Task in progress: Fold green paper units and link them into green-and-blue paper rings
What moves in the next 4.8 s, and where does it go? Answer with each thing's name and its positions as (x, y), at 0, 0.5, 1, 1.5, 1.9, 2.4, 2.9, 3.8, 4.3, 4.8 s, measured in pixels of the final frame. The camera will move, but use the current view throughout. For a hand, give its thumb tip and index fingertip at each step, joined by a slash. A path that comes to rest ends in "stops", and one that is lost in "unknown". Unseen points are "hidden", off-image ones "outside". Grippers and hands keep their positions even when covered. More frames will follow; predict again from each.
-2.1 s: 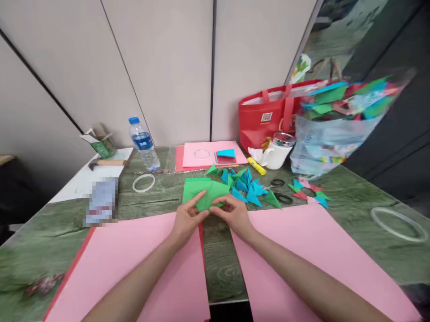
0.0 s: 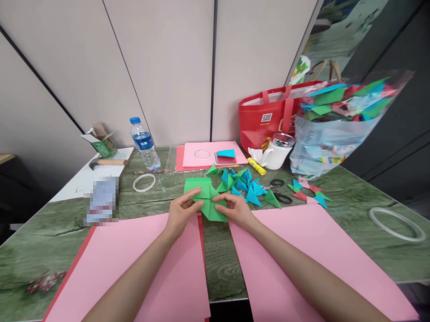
left hand: (204, 203)/(202, 190) (198, 199)/(200, 193) (206, 207)/(205, 195) (209, 208)/(208, 195) (213, 212)/(209, 194) (212, 211)/(206, 191) (213, 212)/(209, 198) (214, 213)/(213, 202) (215, 213)/(214, 211) (216, 215)/(212, 216)
right hand: (215, 207)/(213, 203) (220, 214)/(210, 206) (214, 228)/(209, 213) (212, 212)/(219, 208) (213, 209)/(220, 205) (215, 210)/(216, 203) (216, 206)/(215, 201) (215, 204)/(218, 199) (215, 205)/(222, 204) (218, 207)/(227, 193)

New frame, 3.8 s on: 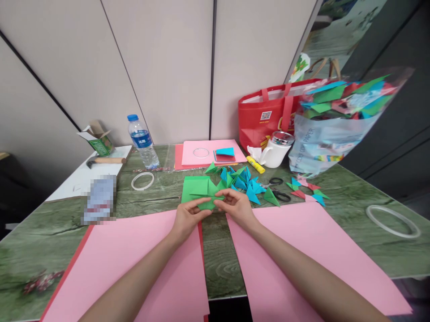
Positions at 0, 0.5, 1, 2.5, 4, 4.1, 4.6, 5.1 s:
left hand: (213, 211)/(211, 201) (214, 212)/(213, 210) (215, 213)/(211, 214) (203, 203)/(204, 200) (208, 207)/(208, 208) (209, 207)/(208, 208) (209, 207)/(207, 209) (209, 206)/(205, 203)
right hand: (214, 203)/(216, 197) (214, 203)/(221, 202) (217, 205)/(226, 192) (219, 202)/(217, 201) (213, 206)/(215, 209) (213, 206)/(214, 209) (213, 207)/(215, 209) (212, 209)/(221, 201)

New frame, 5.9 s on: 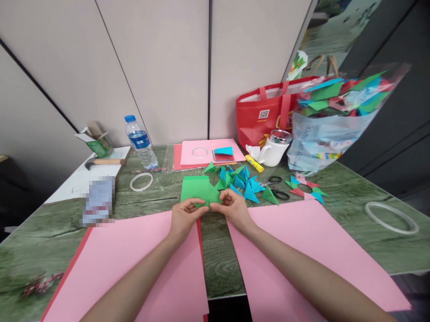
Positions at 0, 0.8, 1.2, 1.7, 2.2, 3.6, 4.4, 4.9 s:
green folded paper unit: (208, 196) (207, 197) (207, 196) (208, 196) (208, 199) (209, 212) (212, 210) (208, 211)
left hand: (210, 208)/(205, 204) (205, 206)/(199, 201) (207, 207)/(202, 195) (205, 206)/(203, 196) (207, 208)/(203, 194) (211, 209)/(205, 208) (215, 213)/(213, 215) (211, 208)/(210, 212)
right hand: (211, 206)/(222, 201) (215, 208)/(215, 188) (211, 208)/(214, 191) (210, 207)/(213, 190) (212, 208)/(210, 191) (208, 208)/(211, 206) (212, 203)/(214, 204) (209, 211)/(205, 201)

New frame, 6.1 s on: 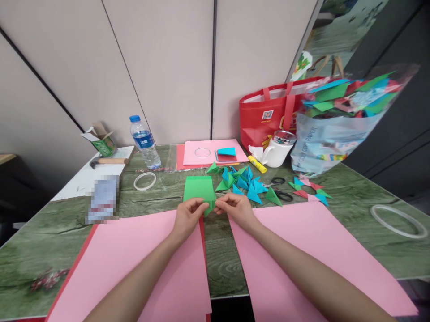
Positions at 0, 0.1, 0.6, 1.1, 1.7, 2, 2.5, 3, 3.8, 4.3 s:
green folded paper unit: (210, 206) (210, 207) (213, 207) (213, 207) (211, 208) (211, 203) (209, 203) (199, 197) (208, 203) (209, 204)
blue folded paper unit: (237, 191) (237, 191) (237, 191) (237, 191) (237, 191) (237, 191) (237, 193) (236, 194) (219, 202) (216, 200)
left hand: (210, 204)/(208, 207) (211, 204)/(208, 208) (217, 209)/(216, 218) (219, 213)/(213, 219) (218, 213)/(211, 218) (215, 209)/(210, 213) (209, 206)/(207, 200) (199, 198)/(196, 194) (208, 204)/(208, 201) (210, 206)/(208, 202)
right hand: (216, 203)/(217, 205) (217, 203)/(219, 207) (215, 203)/(216, 204) (213, 205)/(215, 206) (212, 207)/(212, 205) (216, 206)/(218, 206) (222, 197)/(220, 191) (235, 192)/(236, 191) (224, 193)/(218, 191) (217, 207)/(214, 195)

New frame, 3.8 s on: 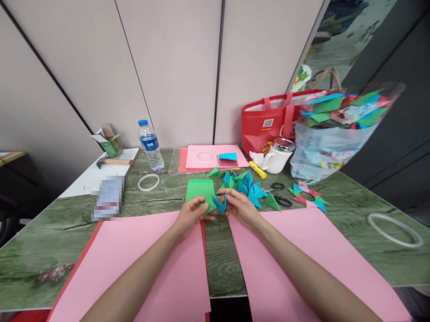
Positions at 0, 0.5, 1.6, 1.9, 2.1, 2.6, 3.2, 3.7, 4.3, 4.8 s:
green folded paper unit: (210, 205) (211, 205) (210, 200) (210, 201) (209, 201) (209, 199) (206, 197) stops
left hand: (210, 205)/(210, 203) (212, 207)/(210, 204) (209, 204)/(207, 197) (209, 204)/(206, 199) (208, 204)/(205, 199) (207, 202)/(205, 197) (203, 199)/(201, 194) stops
right hand: (226, 196)/(220, 193) (218, 209)/(216, 197) (227, 195)/(224, 190) (227, 196)/(224, 188) (227, 195)/(227, 193) (226, 197)/(228, 192) (226, 200)/(229, 189) stops

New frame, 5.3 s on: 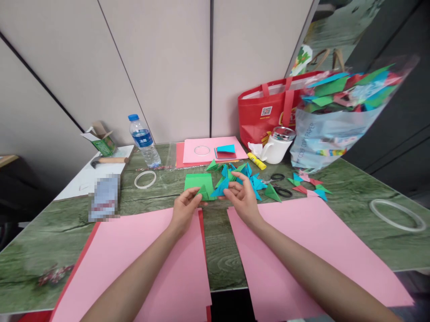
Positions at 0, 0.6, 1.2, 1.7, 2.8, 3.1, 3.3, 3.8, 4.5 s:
blue folded paper unit: (220, 189) (221, 189) (219, 189) (219, 190) (220, 191) (220, 197) (220, 199) (221, 201) (223, 200)
right hand: (226, 190)/(231, 175) (223, 191)/(221, 188) (222, 192)/(223, 192) (221, 193)/(223, 193) (222, 196)/(223, 186) (219, 201)/(213, 194) (219, 202)/(211, 196) stops

